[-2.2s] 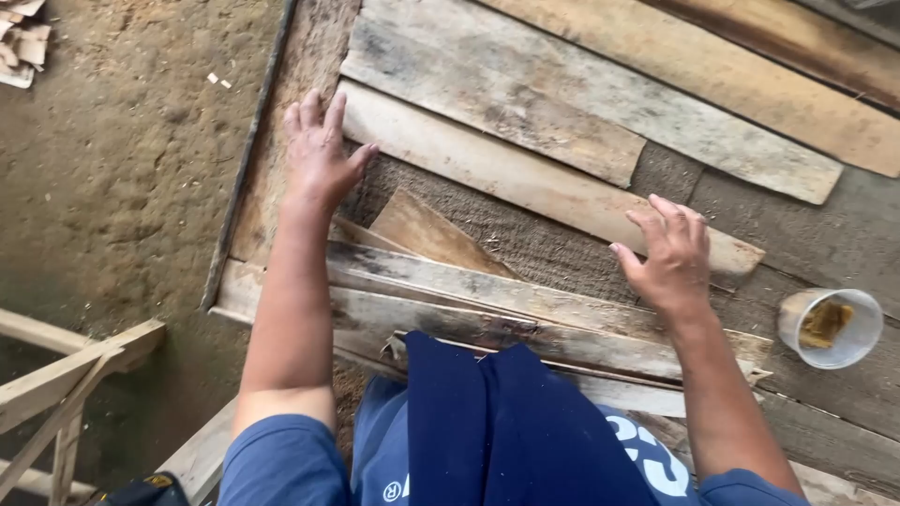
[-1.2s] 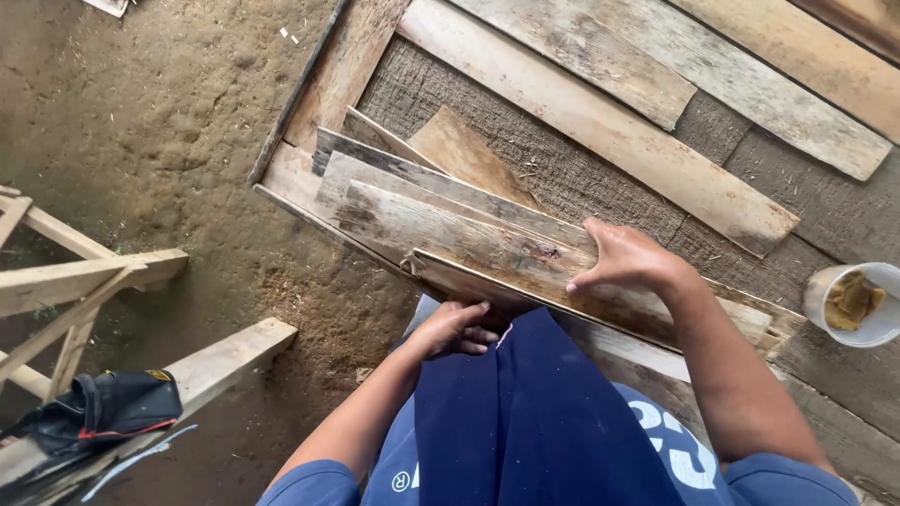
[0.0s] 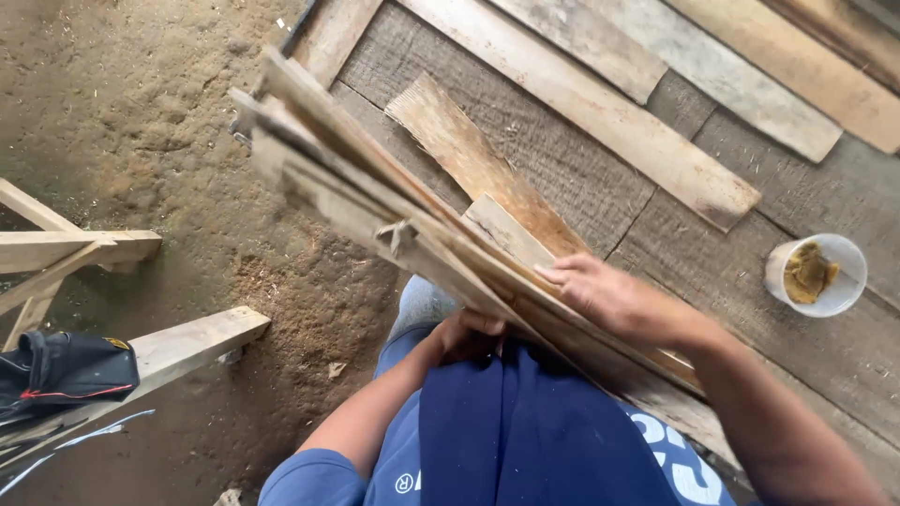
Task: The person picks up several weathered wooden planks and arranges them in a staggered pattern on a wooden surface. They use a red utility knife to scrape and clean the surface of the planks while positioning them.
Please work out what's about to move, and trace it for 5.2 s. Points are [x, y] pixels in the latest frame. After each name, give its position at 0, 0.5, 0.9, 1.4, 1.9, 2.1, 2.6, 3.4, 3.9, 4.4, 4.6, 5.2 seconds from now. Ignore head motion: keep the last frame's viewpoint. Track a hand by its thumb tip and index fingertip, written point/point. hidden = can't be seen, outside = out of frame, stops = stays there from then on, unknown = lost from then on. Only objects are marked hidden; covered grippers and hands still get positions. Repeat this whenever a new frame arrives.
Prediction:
bundle of weathered planks: [471, 260] [447, 306] [488, 264] [482, 217] [449, 204] [437, 192] [410, 161] [463, 200] [464, 228] [453, 222] stops
long whitish plank with orange end: [499, 183] [520, 217] [585, 148] [430, 176] [413, 180] [390, 156] [393, 132] [397, 180] [550, 96] [525, 130] stops
short pale plank with brown end: [513, 236] [536, 281] [616, 189] [461, 232] hidden hidden hidden hidden [479, 281] [469, 270] stops
left hand: [499, 335]/[510, 321] [474, 374]/[493, 355] [498, 298]/[506, 285] [493, 228]/[502, 213] [466, 255]/[481, 222] [448, 242]/[468, 203] [442, 222]/[464, 184] [455, 272]/[474, 243] [465, 250]/[472, 241] [468, 254]/[479, 256] [467, 251]/[473, 251] [465, 247]/[462, 253]
right hand: [567, 289]/[541, 277] [557, 311]/[579, 276] [656, 221]/[679, 207] [529, 285]/[503, 228] [457, 285]/[459, 220] [451, 267]/[458, 203] [458, 259]/[470, 196] [468, 285]/[472, 224] [576, 177]/[596, 104] [553, 198]/[566, 146] [550, 188]/[565, 135] [553, 188]/[570, 133]

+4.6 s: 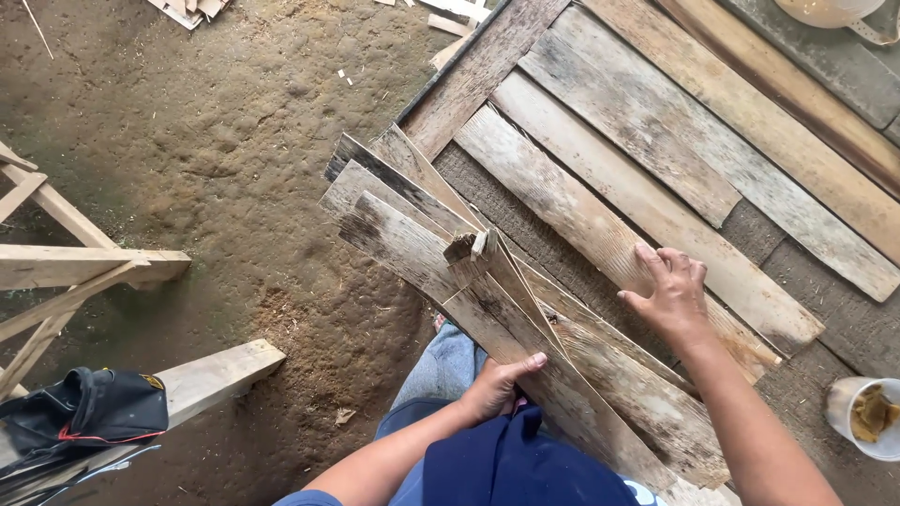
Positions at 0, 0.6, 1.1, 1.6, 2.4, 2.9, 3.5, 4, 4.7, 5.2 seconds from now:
bundle of weathered planks: [527, 320] [522, 321] [514, 318] [511, 317] [515, 318] [513, 316] [510, 310] [507, 295] [504, 320] [495, 329]
short pale plank with brown end: [541, 372] [539, 368] [532, 372] [529, 372] [532, 367] [533, 366] [528, 366] [526, 332] [563, 233] [522, 222]
left hand: [543, 357]/[546, 355] [539, 351]/[534, 355] [531, 359]/[518, 346] [533, 362]/[521, 349] [536, 356]/[525, 343] [536, 349]/[526, 335] [535, 345]/[527, 333] [525, 359]/[528, 333] [527, 350]/[517, 333] [538, 360]/[525, 343]
right hand: [620, 297]/[638, 249] [620, 295]/[641, 246] [625, 295]/[638, 248] [624, 295]/[636, 249] [627, 293]/[640, 246] [630, 290]/[642, 247] [630, 285]/[643, 245] [570, 407]/[562, 350] [590, 315]/[593, 254] [539, 274]/[533, 226]

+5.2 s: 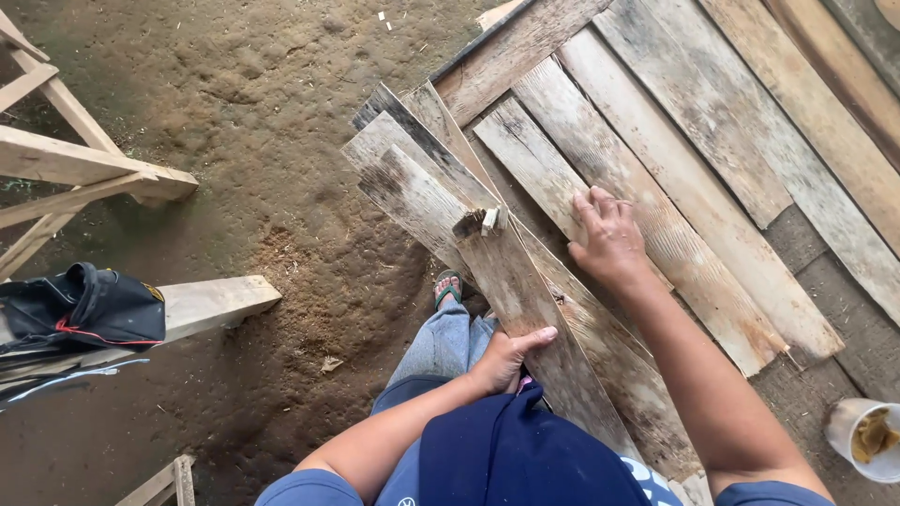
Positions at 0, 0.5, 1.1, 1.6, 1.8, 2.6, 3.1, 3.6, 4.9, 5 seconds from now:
bundle of weathered planks: [523, 295] [524, 291] [525, 290] [519, 290] [525, 284] [833, 376] outside outside [852, 448] [826, 427]
dark stained plank with frayed end: [541, 330] [541, 326] [543, 326] [538, 331] [539, 325] [806, 438] outside outside hidden hidden
left hand: [565, 332]/[551, 314] [565, 328]/[550, 310] [561, 326]/[547, 309] [552, 336]/[543, 319] [553, 330]/[552, 314] [780, 456]/[746, 387] outside outside [792, 505]/[812, 476] [816, 504]/[820, 475]
right hand: [572, 250]/[577, 200] [569, 244]/[572, 197] [569, 242]/[573, 195] [575, 246]/[585, 204] [611, 317]/[604, 283] [779, 493]/[894, 461] outside outside outside outside

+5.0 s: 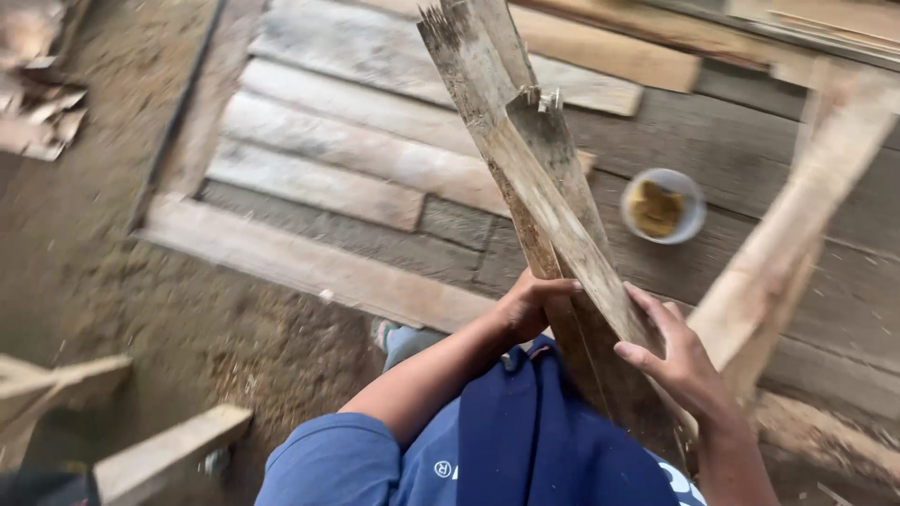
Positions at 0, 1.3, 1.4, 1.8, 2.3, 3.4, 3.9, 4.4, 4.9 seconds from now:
bundle of weathered planks: [562, 225] [449, 211] [459, 192] [438, 189] [515, 202] [507, 201] [493, 201] [477, 184] [529, 171]
short mottled plank with white end: hidden [475, 216] [489, 213] [492, 223] [565, 250] [539, 228] [516, 215] [561, 199] [825, 128]
pair of long tan planks: [780, 232] [780, 232] [780, 232] [780, 232] [814, 274] outside stops
left hand: [579, 289]/[592, 265] [503, 285]/[501, 268] [516, 271]/[509, 256] [486, 250]/[479, 240] [547, 262]/[538, 248] [539, 251]/[548, 238] [519, 245]/[526, 232] [530, 237]/[527, 229] [578, 221]/[574, 214]
right hand: [619, 347]/[628, 288] [510, 329]/[552, 271] [522, 322]/[565, 258] [687, 296]/[774, 282] [748, 329]/[842, 311] [577, 314]/[595, 258] [564, 299]/[582, 244] [606, 288]/[625, 214] [832, 210]/[898, 137]

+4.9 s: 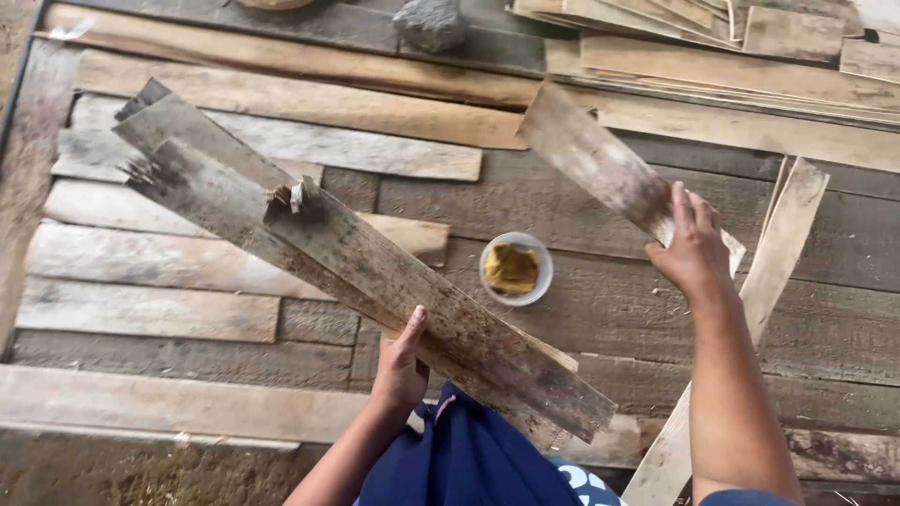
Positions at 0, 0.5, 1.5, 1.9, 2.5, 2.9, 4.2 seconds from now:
bundle of weathered planks: [366, 267] [438, 226] [455, 215] [454, 213] [456, 207] [455, 208] [468, 233]
short mottled plank with white end: [626, 180] [639, 156] [655, 150] [650, 154] [649, 154] [647, 154] [660, 155]
dark stained plank with frayed end: [443, 316] [516, 273] [525, 266] [525, 263] [527, 264] [528, 266] [543, 291]
left hand: [421, 310]/[423, 297] [510, 281]/[501, 274] [532, 272]/[529, 268] [530, 274]/[530, 269] [529, 273]/[526, 266] [531, 273]/[531, 267] [529, 294]/[522, 280]
right hand: [647, 252]/[680, 183] [671, 194]/[670, 138] [683, 180]/[675, 127] [681, 184]/[672, 129] [664, 177]/[669, 138] [660, 175]/[670, 135] [730, 324]/[787, 305]

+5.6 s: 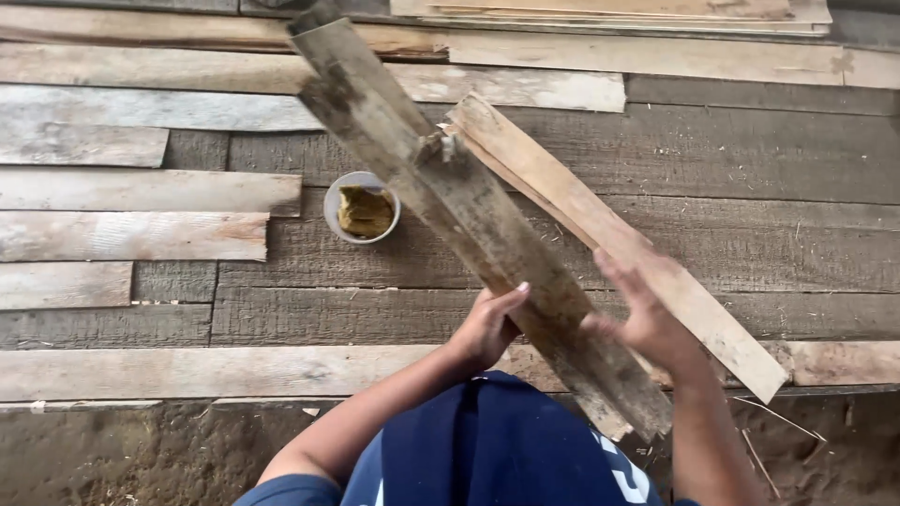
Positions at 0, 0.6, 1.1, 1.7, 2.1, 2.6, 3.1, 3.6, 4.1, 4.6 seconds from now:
bundle of weathered planks: [485, 232] [598, 226] [608, 225] [636, 268] [638, 276] stops
pair of long tan planks: [612, 239] [612, 239] [568, 211] [573, 274] [596, 274] [596, 274] [596, 274] [596, 274] [596, 274] hidden
dark stained plank with frayed end: [541, 288] [655, 259] [644, 252] [698, 274] [706, 281] [699, 292] [682, 314] [669, 293] [722, 121] [775, 213]
left hand: [532, 288]/[534, 271] [608, 307]/[602, 285] [582, 321]/[586, 308] [555, 314]/[555, 305] [571, 303]/[572, 292] [595, 241]/[558, 199] [507, 228]/[512, 233] [501, 242]/[527, 228] [703, 152]/[689, 129] [841, 201]/[827, 190]
right hand: [572, 327]/[589, 252] [649, 312]/[676, 239] [628, 299]/[645, 220] [672, 336]/[683, 261] [670, 293]/[678, 275] [659, 322]/[677, 267] [647, 342]/[665, 286] [630, 310]/[672, 259] [728, 262]/[769, 212] outside/[878, 196]

